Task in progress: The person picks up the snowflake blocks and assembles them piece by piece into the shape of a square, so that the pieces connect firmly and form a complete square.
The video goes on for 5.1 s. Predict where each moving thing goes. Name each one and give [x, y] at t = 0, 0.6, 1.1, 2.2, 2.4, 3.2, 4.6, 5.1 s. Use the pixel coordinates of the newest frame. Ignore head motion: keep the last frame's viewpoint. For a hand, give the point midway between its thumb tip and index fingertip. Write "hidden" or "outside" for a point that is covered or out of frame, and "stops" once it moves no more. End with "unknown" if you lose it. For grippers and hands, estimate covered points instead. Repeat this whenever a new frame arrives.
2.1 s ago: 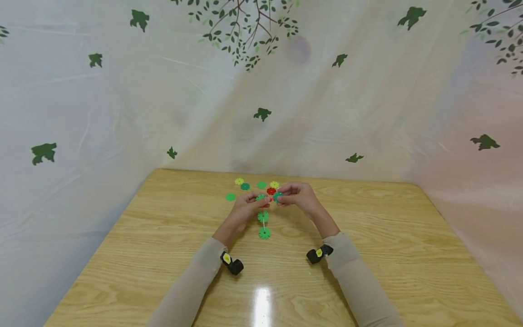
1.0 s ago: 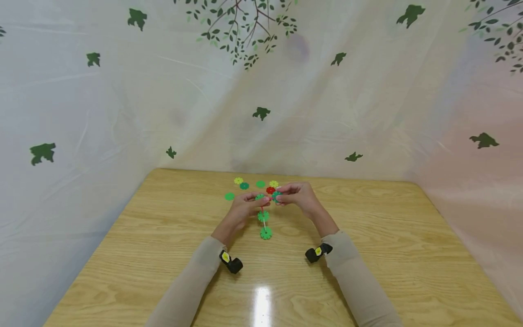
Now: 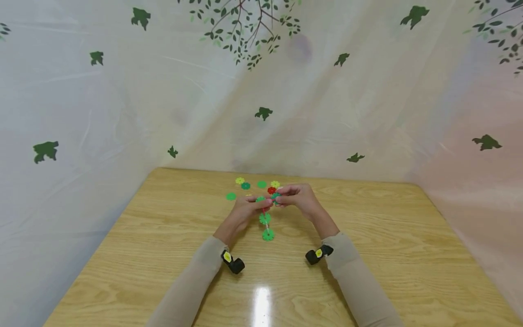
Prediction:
right hand: [278, 195] [276, 196] [284, 183] [284, 193] [282, 192] [278, 193] stops

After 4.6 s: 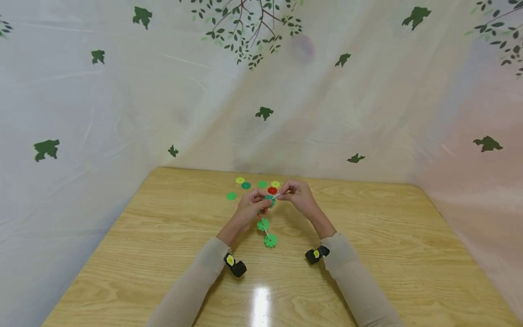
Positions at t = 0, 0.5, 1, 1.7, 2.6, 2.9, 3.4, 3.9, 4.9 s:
right hand: [279, 196] [278, 195] [278, 196] [274, 198] [274, 185] [272, 190] [277, 194] [277, 185] [275, 184]

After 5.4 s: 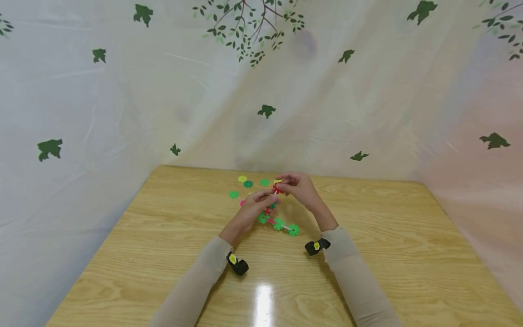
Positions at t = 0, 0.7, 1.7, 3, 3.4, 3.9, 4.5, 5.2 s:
white snowflake block: [275, 194] hidden [270, 203] stops
red snowflake block: [278, 188] [274, 191] [271, 195] stops
yellow snowflake block: [278, 182] [278, 182] [278, 182] [280, 189] [284, 195] [284, 196] [278, 196] [277, 196]
right hand: [277, 183] [274, 186] [280, 175] [282, 190] [287, 194] [285, 195] [279, 197] [278, 198]

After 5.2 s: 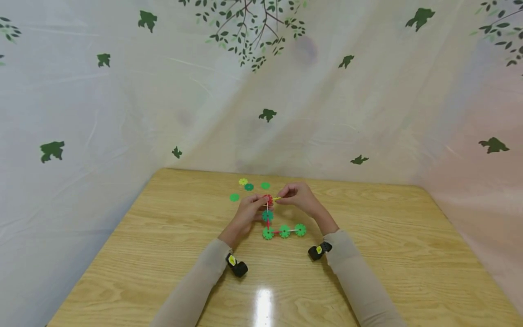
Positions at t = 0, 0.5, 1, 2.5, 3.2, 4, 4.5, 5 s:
light green snowflake block: [265, 185] [265, 185] [265, 185] [265, 185] [265, 185] [267, 190] [278, 193] [282, 197]
right hand: [279, 200] [279, 200] [279, 201] [274, 202] [269, 180] [268, 191] [277, 192] [282, 195]

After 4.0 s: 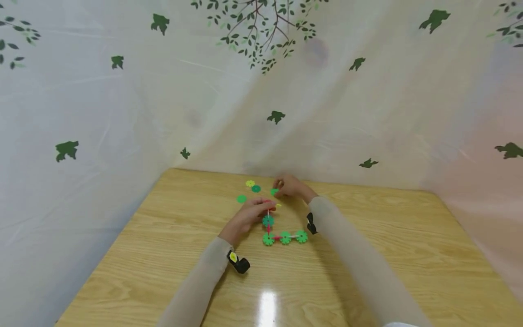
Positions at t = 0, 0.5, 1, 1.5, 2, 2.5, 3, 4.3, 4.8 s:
multicolored snowflake block assembly: [276, 234] [276, 234] [277, 232] [277, 232] [278, 232] [277, 232] [278, 233] [267, 238] [267, 241]
light green snowflake block: [275, 192] [285, 196] [289, 200] [288, 203] [287, 202] [286, 203] [285, 202] [276, 210] [277, 213]
right hand: [275, 193] [285, 194] [290, 197] [289, 199] [287, 198] [287, 199] [286, 198] [260, 187] [258, 191]

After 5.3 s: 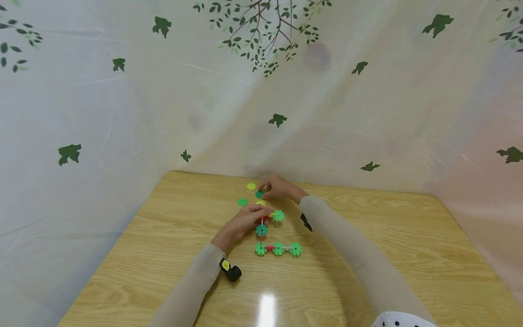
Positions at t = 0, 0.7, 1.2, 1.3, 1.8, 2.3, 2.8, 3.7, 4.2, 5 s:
multicolored snowflake block assembly: [269, 244] [269, 242] [269, 242] [269, 242] [269, 239] [264, 239] [263, 238] [266, 242] [260, 240] [249, 233]
teal snowflake block: [261, 231] [262, 230] [261, 230] [261, 230] [260, 227] [256, 227] [255, 227] [257, 231] [253, 227] [243, 221]
white snowflake block: [262, 222] [262, 221] [261, 222] [260, 222] [259, 219] [255, 219] [255, 218] [256, 223] [253, 219] [242, 213]
red snowflake block: [264, 215] [262, 211] [259, 212] [259, 212] [257, 209] [254, 208] [254, 207] [256, 210] [253, 207] [242, 202]
yellow snowflake block: [271, 215] [269, 213] [268, 211] [269, 211] [265, 208] [263, 207] [262, 207] [265, 209] [261, 206] [251, 202]
light green snowflake block: [278, 216] [278, 215] [276, 214] [277, 213] [274, 210] [272, 210] [271, 210] [274, 213] [271, 211] [259, 205]
teal snowflake block: [259, 194] [267, 198] [272, 198] [274, 198] [281, 201] [282, 205] [281, 210] [280, 214] [277, 210] [267, 205]
left hand: [272, 212] [275, 213] [275, 214] [275, 213] [273, 209] [271, 209] [271, 209] [273, 212] [270, 211] [259, 205]
right hand: [262, 195] [271, 198] [274, 201] [275, 201] [282, 202] [283, 207] [283, 211] [282, 214] [278, 212] [275, 205]

